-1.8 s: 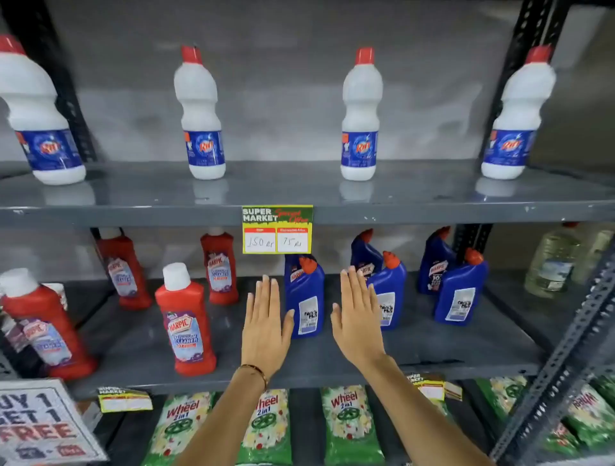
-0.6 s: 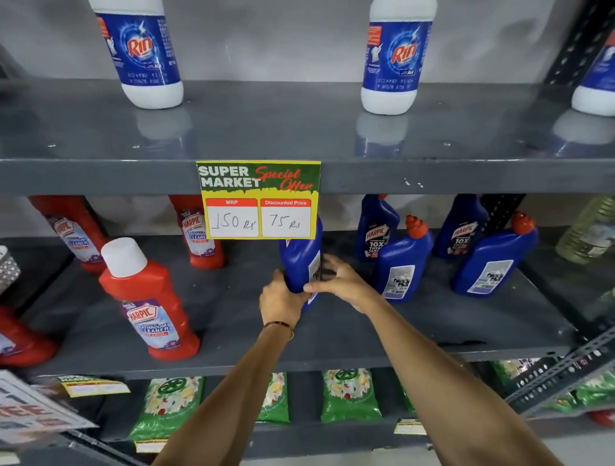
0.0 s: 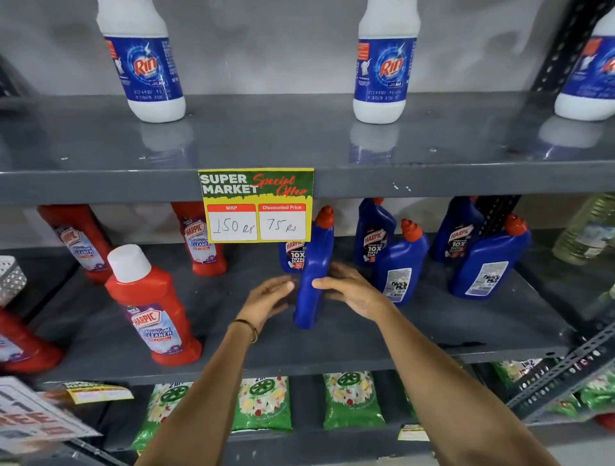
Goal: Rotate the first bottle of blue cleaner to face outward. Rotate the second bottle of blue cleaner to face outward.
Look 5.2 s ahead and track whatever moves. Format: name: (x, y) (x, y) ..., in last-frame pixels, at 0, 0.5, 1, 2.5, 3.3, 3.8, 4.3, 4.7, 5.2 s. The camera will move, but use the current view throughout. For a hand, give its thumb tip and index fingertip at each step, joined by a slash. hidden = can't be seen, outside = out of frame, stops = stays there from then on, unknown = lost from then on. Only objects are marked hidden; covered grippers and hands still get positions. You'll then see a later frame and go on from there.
blue Harpic bottle with red cap: (315, 269) (304, 277) (299, 280) stops
blue Harpic bottle with red cap: (400, 265) (400, 265) (400, 265) (396, 267) (420, 264) (407, 254) (398, 269) stops
left hand: (295, 289)/(296, 280) (304, 301)/(295, 287) (307, 306)/(286, 291) (400, 296)/(376, 268) (409, 303)/(398, 283) (420, 293)/(390, 273) (411, 304)/(381, 287) (408, 316)/(379, 309) (463, 302)/(429, 284)
right hand: (311, 284)/(309, 269) (313, 278)/(306, 261) (311, 288)/(307, 263) (408, 284)/(402, 272) (422, 274)/(410, 262) (417, 263)/(409, 246) (408, 280)/(401, 256) (438, 290)/(445, 278) (489, 286)/(502, 278)

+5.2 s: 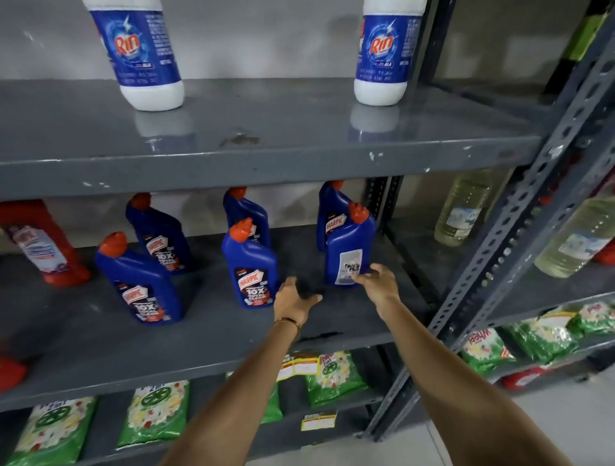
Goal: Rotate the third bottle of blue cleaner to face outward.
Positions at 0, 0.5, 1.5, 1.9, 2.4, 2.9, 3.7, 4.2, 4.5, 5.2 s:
blue Harpic bottle with red cap: (350, 248) (350, 245) (367, 243) (363, 236) (358, 246) (356, 249) (361, 263) (370, 280) (371, 283) (372, 285)
left hand: (321, 293)/(297, 277) (345, 279)/(328, 256) (357, 270)/(358, 266) (367, 270)/(344, 258) (358, 281)/(337, 269) (353, 284)/(338, 273) (355, 299)/(339, 291) (363, 318)/(343, 306) (364, 322)/(344, 310) (336, 324)/(317, 311)
right hand: (351, 274)/(371, 265) (354, 271)/(358, 259) (361, 248)/(351, 237) (374, 235)/(365, 226) (369, 250)/(365, 235) (366, 284)/(366, 271) (372, 290)/(372, 284) (382, 308)/(382, 301) (386, 311)/(386, 304) (385, 318)/(389, 307)

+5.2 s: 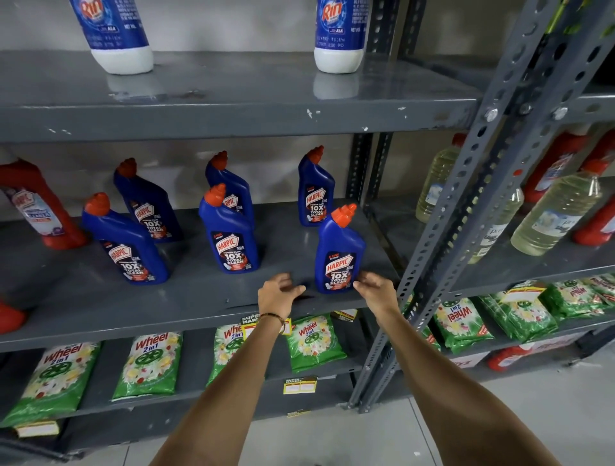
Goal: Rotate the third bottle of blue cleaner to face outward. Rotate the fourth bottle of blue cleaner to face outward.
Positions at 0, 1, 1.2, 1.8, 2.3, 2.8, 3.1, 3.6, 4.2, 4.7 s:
blue Harpic bottle with red cap: (128, 243) (128, 243) (128, 243) (128, 243) (128, 243) (128, 243) (128, 243) (128, 243) (130, 242) (119, 266)
blue Harpic bottle with red cap: (230, 232) (230, 232) (229, 231) (226, 245) (223, 261) stops
left hand: (305, 287)/(290, 277) (220, 271)/(203, 263) (225, 266)/(215, 255) (221, 279)/(215, 271) (217, 295)/(210, 285) (214, 300)/(207, 288) (160, 307)/(157, 296) (105, 296)/(104, 289) (124, 278)/(125, 266) (105, 297)/(106, 291)
right hand: (354, 285)/(360, 276) (253, 269)/(267, 258) (245, 264)/(257, 248) (245, 276)/(251, 262) (242, 292)/(247, 280) (243, 297)/(246, 284) (233, 307)/(238, 309) (164, 295)/(186, 288) (150, 268)/(164, 260) (140, 293)/(159, 285)

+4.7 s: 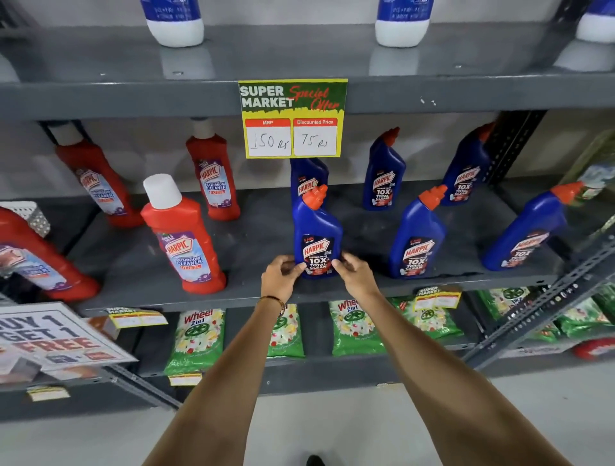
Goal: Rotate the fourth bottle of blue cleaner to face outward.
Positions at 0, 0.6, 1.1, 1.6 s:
left hand: (304, 264)/(296, 258) (306, 271)/(297, 268) (305, 271)/(297, 267) (304, 285)/(278, 261)
right hand: (331, 262)/(336, 256) (333, 268)/(337, 260) (333, 268)/(336, 261) (347, 287)/(356, 264)

